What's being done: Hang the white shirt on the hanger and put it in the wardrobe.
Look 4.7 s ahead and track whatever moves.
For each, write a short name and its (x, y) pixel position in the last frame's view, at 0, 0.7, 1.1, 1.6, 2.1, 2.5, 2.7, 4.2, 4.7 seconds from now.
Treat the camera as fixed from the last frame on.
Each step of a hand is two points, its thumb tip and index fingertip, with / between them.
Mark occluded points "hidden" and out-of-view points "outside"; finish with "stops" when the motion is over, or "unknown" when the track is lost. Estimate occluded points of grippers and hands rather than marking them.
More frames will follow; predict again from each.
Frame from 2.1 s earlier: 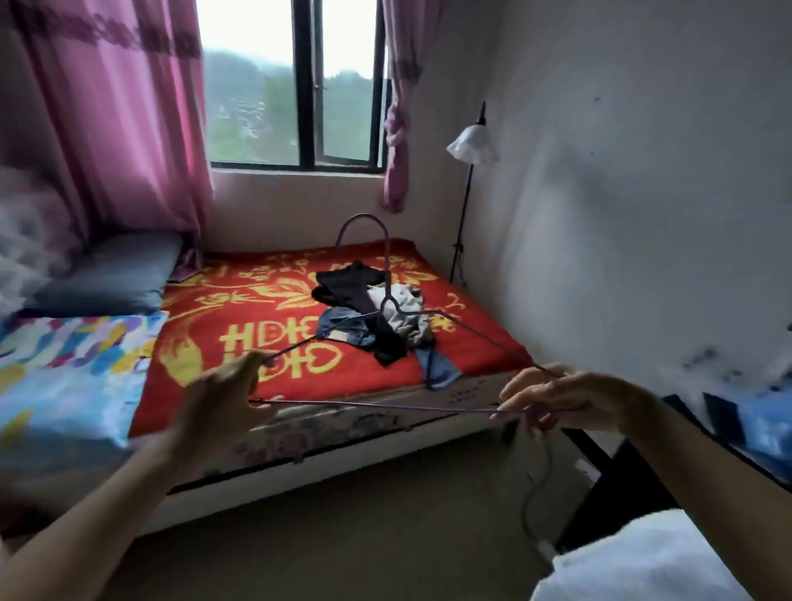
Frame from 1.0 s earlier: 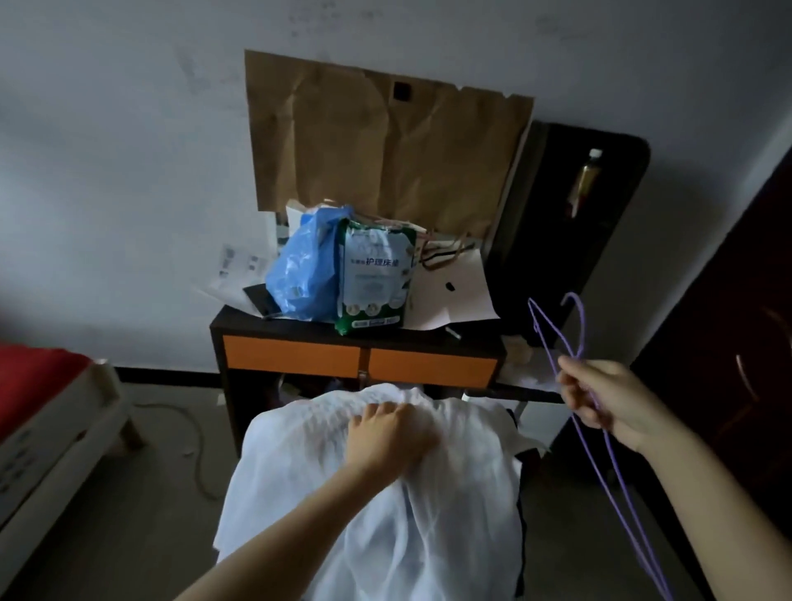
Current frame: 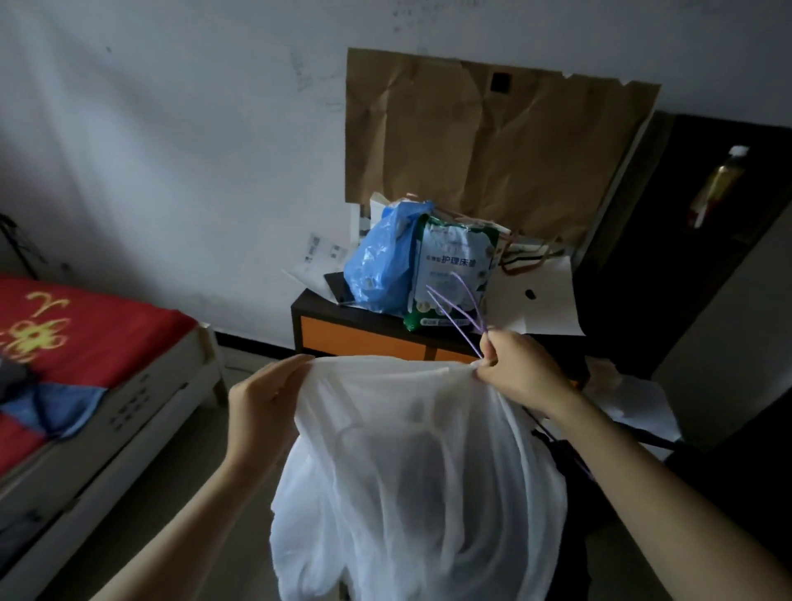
purple wire hanger: (497, 366) (153, 299) outside outside outside outside outside outside outside
white shirt: (415, 477) (114, 490) outside outside outside outside outside outside hidden
left hand: (301, 372)/(307, 348) outside unknown
right hand: (479, 361)/(493, 359) (76, 310)/(111, 272) outside outside outside outside outside outside outside

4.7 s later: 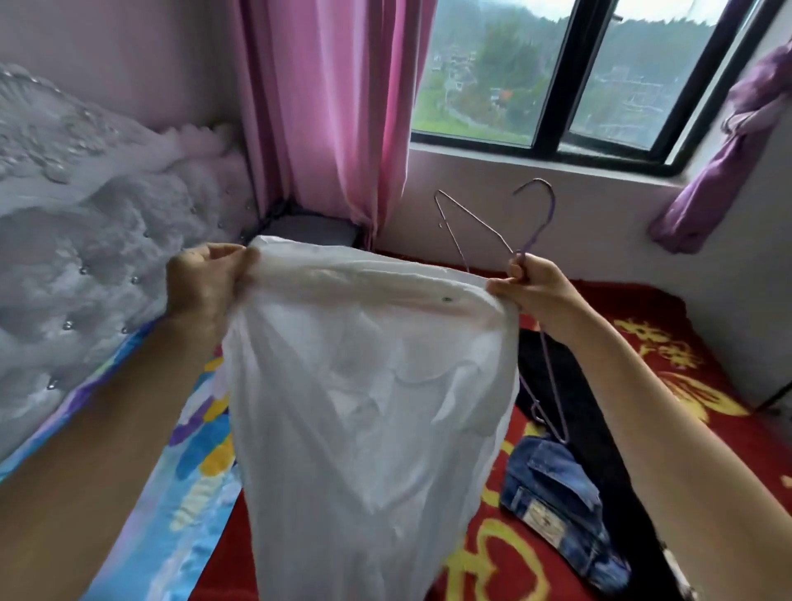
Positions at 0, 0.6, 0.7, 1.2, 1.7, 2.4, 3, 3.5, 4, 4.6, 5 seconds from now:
purple wire hanger: (517, 297) (487, 358) (482, 361) (443, 435) (384, 491) (458, 429) (623, 285) (549, 466) (461, 446) (424, 467) (441, 456)
white shirt: (365, 409) (364, 483) (364, 480) (346, 477) (331, 477) (337, 455) (401, 431) (387, 501) (370, 520) (386, 526) (384, 518)
left hand: (258, 249)/(247, 250) (275, 390)/(282, 376) (269, 376)/(278, 379) (291, 300)/(291, 303) (271, 264)/(263, 263) (240, 248)/(235, 248) (243, 259)/(243, 260) (295, 366)/(300, 361) (297, 377)/(299, 370) (397, 425)/(397, 416) (392, 419)/(390, 385)
right hand: (484, 286)/(518, 276) (464, 360)/(495, 354) (458, 361)/(490, 355) (414, 421)/(441, 414) (337, 509)/(374, 502) (439, 433)/(445, 427) (588, 285)/(608, 291) (515, 445)/(529, 439) (474, 422)/(511, 456) (422, 436)/(451, 467) (444, 422)/(478, 455)

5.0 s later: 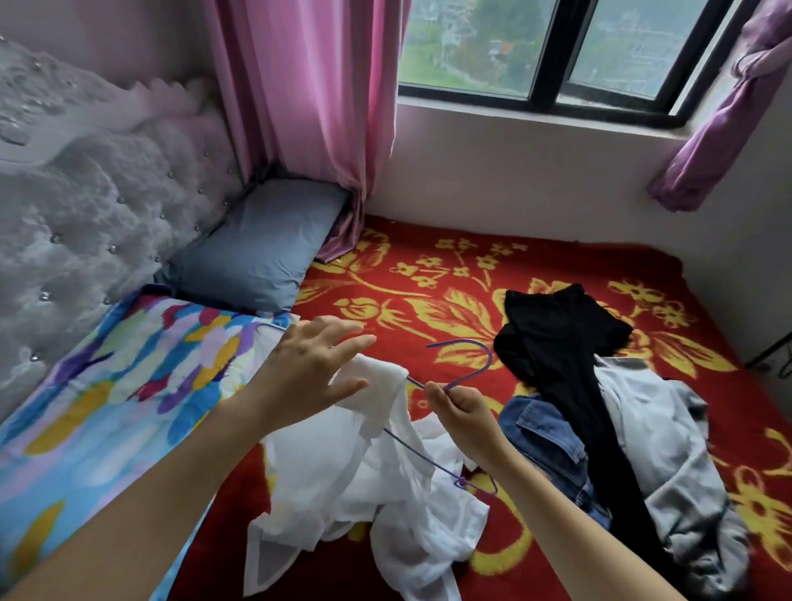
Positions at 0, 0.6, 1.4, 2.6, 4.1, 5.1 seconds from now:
purple wire hanger: (418, 415) (402, 322) (359, 292) (336, 297) (341, 230) (255, 154)
white shirt: (359, 477) (354, 450) (337, 435) (346, 424) (344, 369) (282, 337)
left hand: (366, 380)/(366, 346) (334, 308)/(333, 301) (266, 284)/(268, 272) (252, 315)/(236, 307) (221, 231)/(199, 212) (64, 221)/(82, 223)
right hand: (422, 382)/(456, 414) (521, 392)/(525, 388) (472, 384)/(472, 385) (435, 322)/(438, 318) (515, 205)/(501, 196) (391, 154)/(422, 188)

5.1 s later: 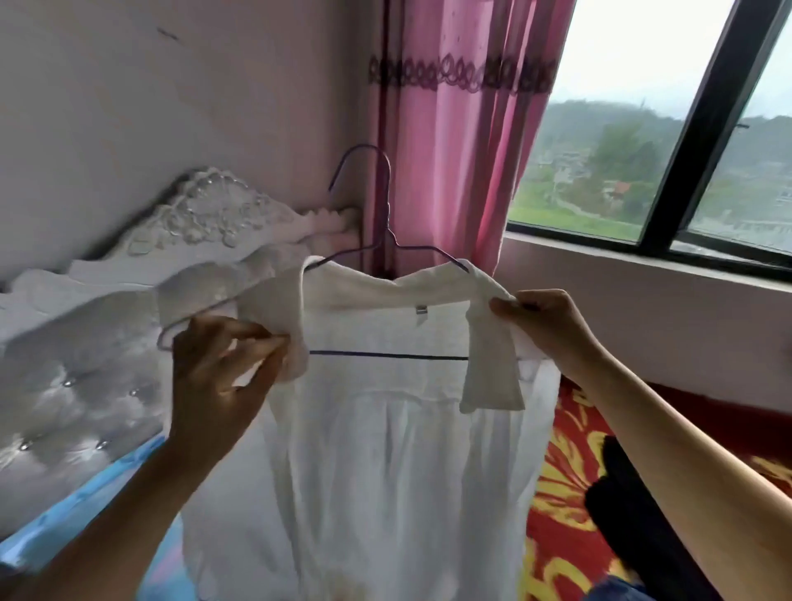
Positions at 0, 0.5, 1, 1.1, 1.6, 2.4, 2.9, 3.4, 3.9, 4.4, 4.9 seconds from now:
purple wire hanger: (390, 297) (313, 358) hidden hidden hidden hidden hidden hidden hidden hidden hidden
white shirt: (377, 434) (345, 523) hidden hidden hidden hidden hidden hidden hidden hidden hidden
left hand: (279, 331)/(282, 330) (169, 427)/(171, 381) unknown
right hand: (487, 303)/(509, 332) (440, 343)/(462, 360) outside/(69, 525) outside unknown

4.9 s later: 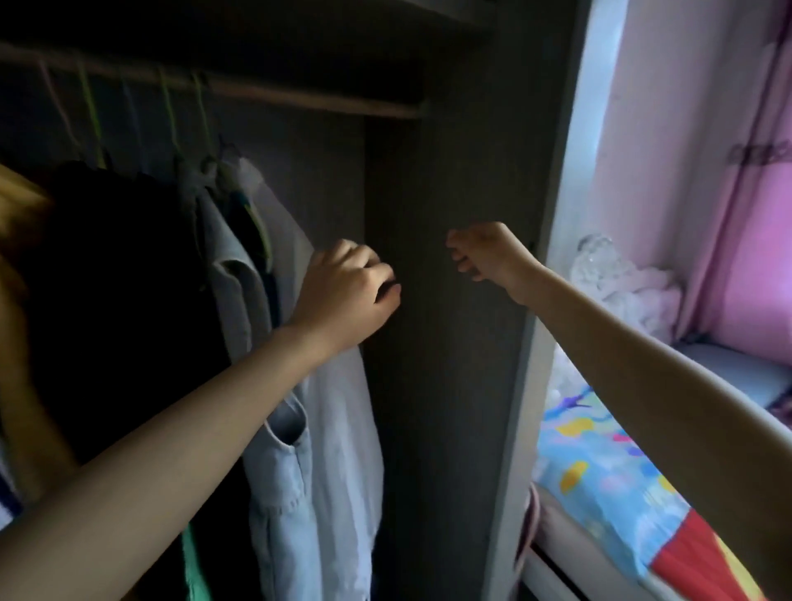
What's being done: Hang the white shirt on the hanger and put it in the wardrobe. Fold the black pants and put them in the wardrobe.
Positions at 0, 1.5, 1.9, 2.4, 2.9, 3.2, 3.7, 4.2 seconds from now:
left hand: (394, 292)/(377, 296) outside outside outside outside outside outside outside

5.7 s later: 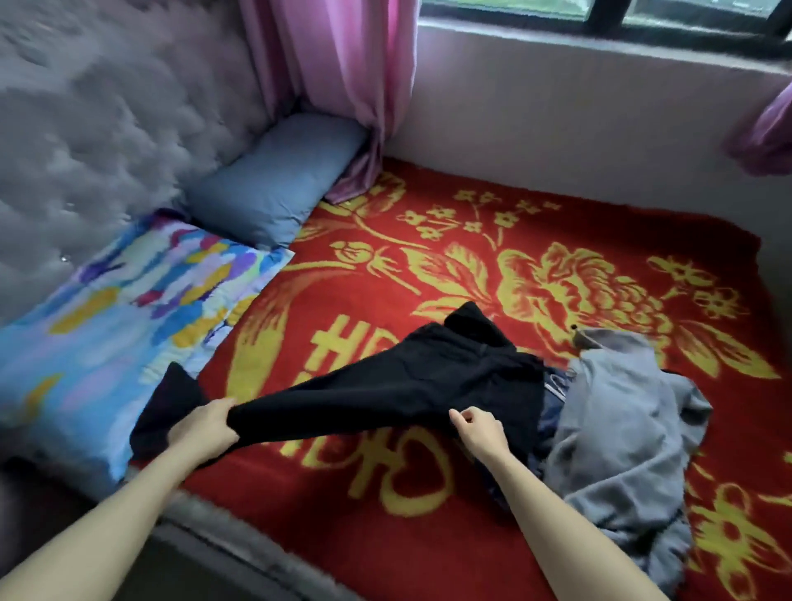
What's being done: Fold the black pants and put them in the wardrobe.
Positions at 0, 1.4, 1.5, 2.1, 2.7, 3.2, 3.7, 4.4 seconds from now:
black pants: (408, 384) (422, 389) (422, 389) (420, 388) (437, 390) (437, 423) (404, 414) (314, 185)
left hand: (231, 434)/(240, 417) (347, 395)/(342, 388) (346, 401)/(340, 397) (370, 391)/(364, 383) (415, 399)/(442, 354) (373, 390)/(383, 345) (332, 366)/(332, 360) outside
right hand: (450, 409)/(457, 427) (492, 376)/(514, 358) (491, 381)/(519, 365) (482, 376)/(481, 377) (486, 414)/(461, 400) (573, 385)/(554, 377) (556, 370)/(547, 355) outside

